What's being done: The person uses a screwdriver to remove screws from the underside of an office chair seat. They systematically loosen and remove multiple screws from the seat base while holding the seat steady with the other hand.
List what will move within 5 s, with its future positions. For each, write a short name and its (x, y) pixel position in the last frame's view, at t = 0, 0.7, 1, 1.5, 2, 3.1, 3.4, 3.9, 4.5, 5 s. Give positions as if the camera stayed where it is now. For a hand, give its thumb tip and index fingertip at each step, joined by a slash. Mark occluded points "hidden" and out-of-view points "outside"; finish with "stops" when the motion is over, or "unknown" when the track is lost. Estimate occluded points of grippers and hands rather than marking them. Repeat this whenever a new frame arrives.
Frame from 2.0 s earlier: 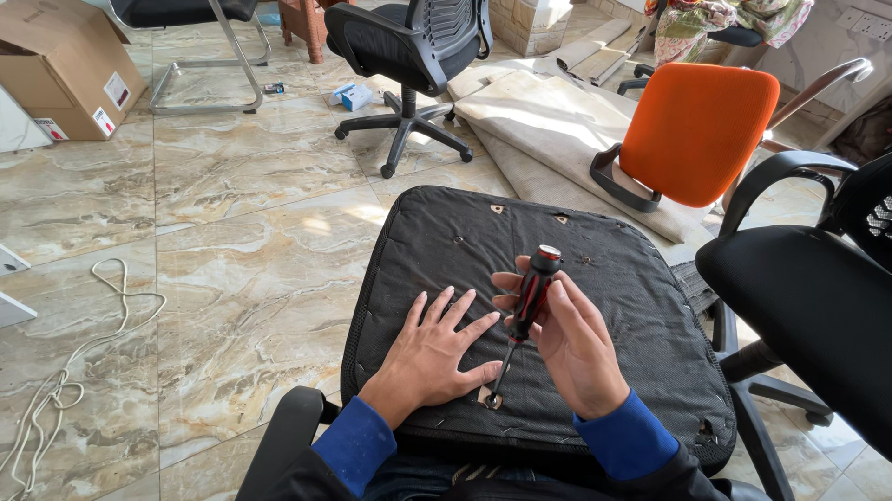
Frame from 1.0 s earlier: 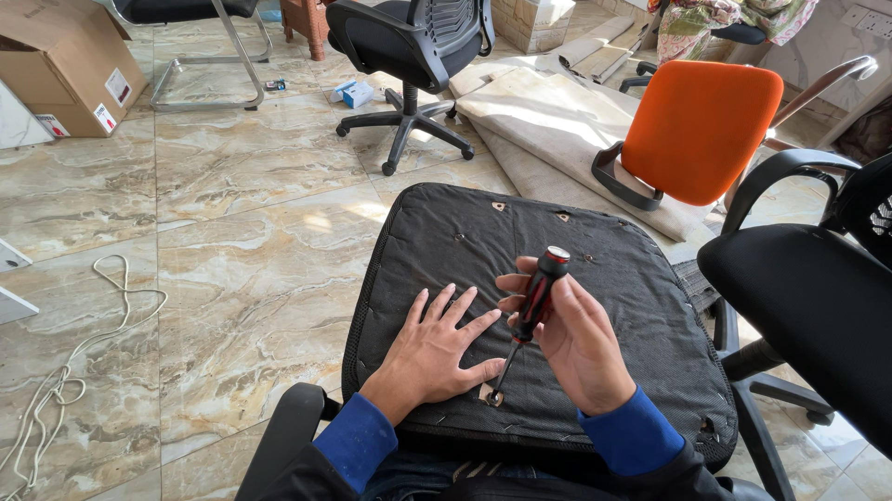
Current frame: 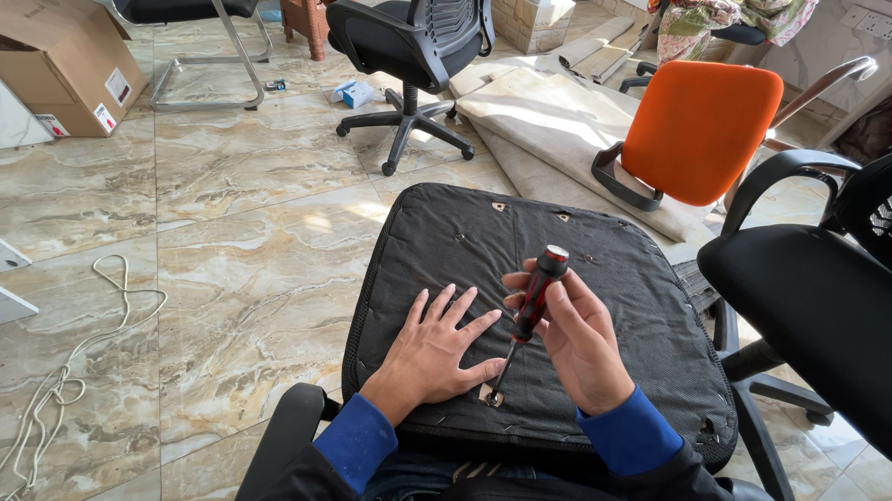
red and black screwdriver: (531, 309) (548, 317) (528, 313) (535, 316) (531, 314) (545, 318) (532, 312) stops
right hand: (558, 290)/(531, 269) (554, 291)/(540, 268) (542, 298)/(529, 270) (542, 299)/(533, 272) (546, 297)/(520, 278) (551, 289)/(539, 271) (561, 287)/(528, 272) stops

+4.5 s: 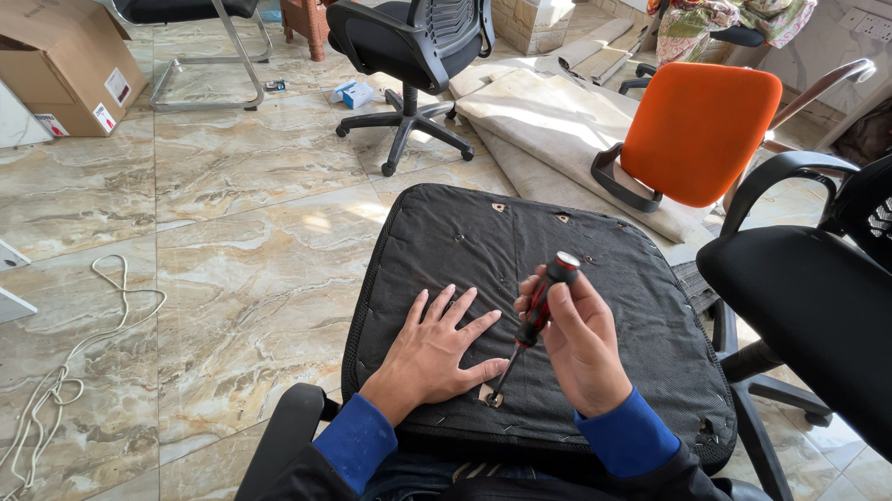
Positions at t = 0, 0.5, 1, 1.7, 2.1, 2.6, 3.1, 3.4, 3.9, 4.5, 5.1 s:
red and black screwdriver: (538, 313) (539, 312) (534, 305) (556, 326) (528, 314) (537, 317) (538, 318) (531, 307) (536, 309) (530, 306) (532, 314)
right hand: (561, 286)/(539, 270) (558, 291)/(540, 267) (573, 280)/(539, 262) (544, 290)/(542, 268) (548, 296)/(532, 274) (543, 302)/(538, 276) (542, 295)/(536, 270) (563, 290)/(529, 266) (570, 287)/(528, 268) (559, 287)/(528, 267) (544, 295)/(529, 277)

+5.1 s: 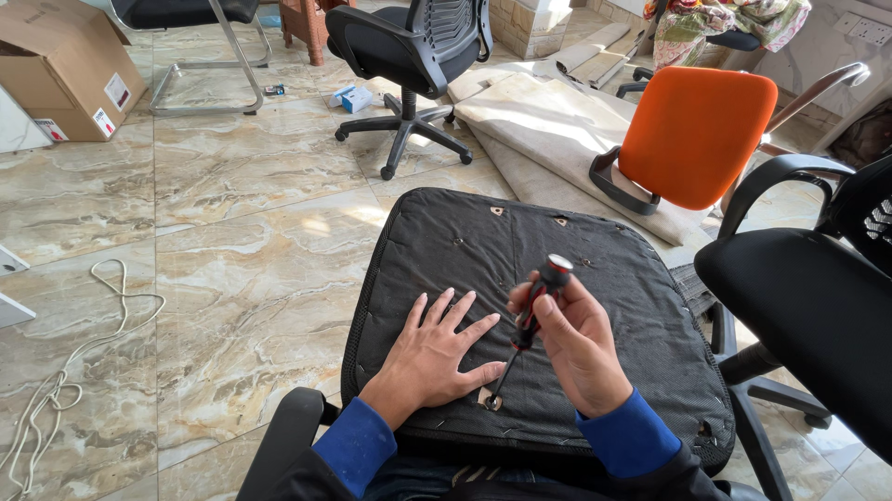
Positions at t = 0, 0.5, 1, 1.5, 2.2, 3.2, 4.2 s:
red and black screwdriver: (532, 316) (527, 317) (531, 316) (529, 310) (550, 323) (611, 306) (708, 309)
right hand: (545, 297)/(529, 279) (545, 301)/(526, 281) (556, 296)/(528, 275) (558, 293)/(527, 275) (558, 289)/(550, 274) (643, 286)/(626, 269) (731, 289)/(751, 284)

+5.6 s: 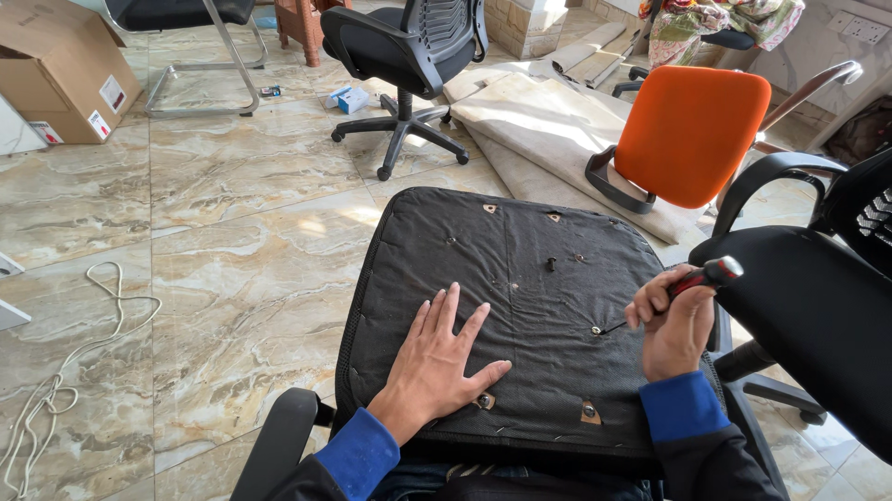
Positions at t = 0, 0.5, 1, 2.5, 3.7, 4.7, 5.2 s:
red and black screwdriver: (675, 292) (676, 309) (680, 316) (673, 272) (606, 302) (589, 284) (600, 293)
left hand: (509, 366)/(483, 301) (456, 305)/(415, 270) (468, 312)/(463, 290) (462, 312)/(465, 303) (468, 316)/(468, 303) stops
right hand: (713, 294)/(672, 281) (734, 286)/(688, 287) (731, 286)/(690, 290) (731, 253)/(675, 242) (574, 296)/(600, 302) (565, 279)/(575, 275) (573, 291)/(584, 279)

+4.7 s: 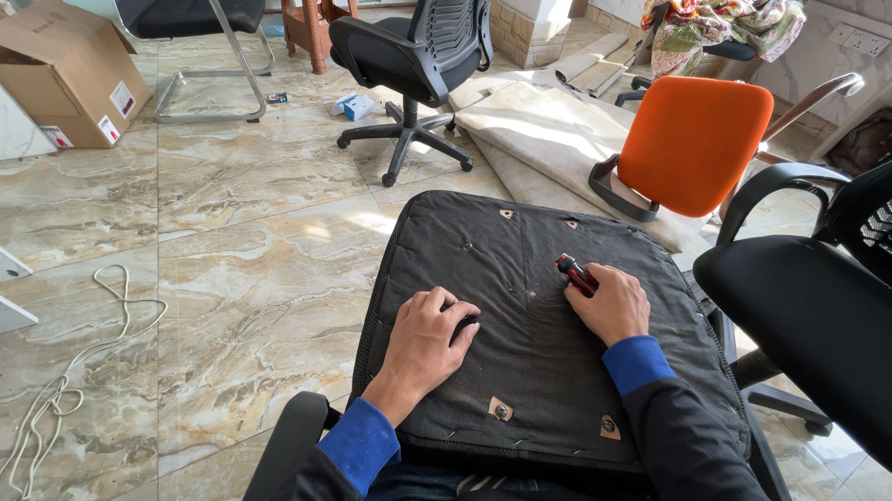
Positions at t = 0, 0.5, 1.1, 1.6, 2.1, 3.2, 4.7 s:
red and black screwdriver: (596, 292) (609, 302) (757, 344) (751, 416) (755, 453) (756, 465) (622, 261)
left hand: (477, 328)/(475, 312) (477, 327)/(473, 314) (475, 328)/(472, 315) (476, 328)/(472, 315) (475, 328)/(472, 313) (475, 328)/(474, 314) (563, 307)/(542, 269)
right hand: (573, 287)/(583, 284) (581, 300)/(592, 288) (730, 336)/(731, 318) (703, 410)/(707, 402) (715, 450)/(723, 439) (717, 453)/(729, 445) (597, 253)/(601, 240)

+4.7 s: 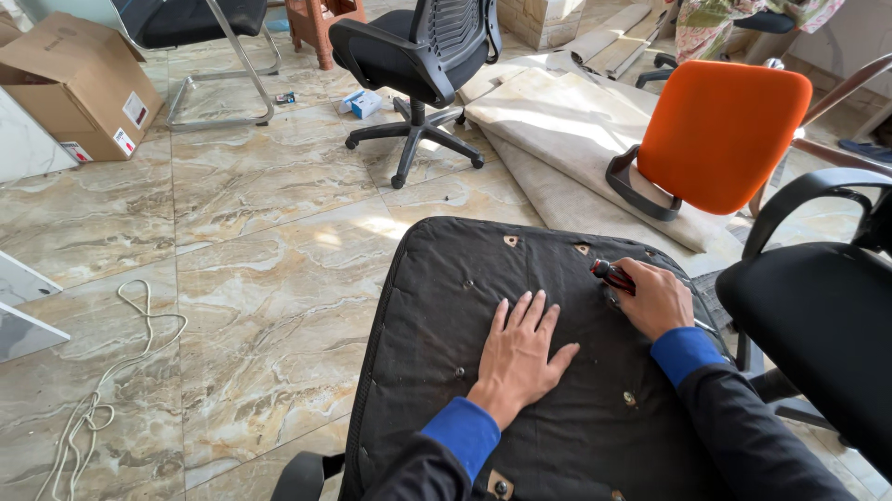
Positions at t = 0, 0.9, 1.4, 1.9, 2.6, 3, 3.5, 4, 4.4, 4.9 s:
red and black screwdriver: (638, 291) (613, 271) (619, 274) (624, 274) (617, 269) (623, 272) (622, 270) (622, 267) (623, 271) (638, 203)
left hand: (575, 347)/(552, 304) (575, 365)/(555, 322) (575, 367)/(555, 325) (572, 367)/(554, 327) (573, 355)/(557, 315) (588, 307)/(569, 264) (598, 302)/(584, 254) stops
right hand: (611, 282)/(615, 268) (588, 265)/(592, 253) (589, 264)/(595, 253) (593, 264)/(605, 256) (591, 265)/(593, 252) (594, 264)/(594, 250) (596, 266)/(601, 246) (596, 270)/(598, 249) (596, 275)/(596, 253) (625, 197)/(631, 190)

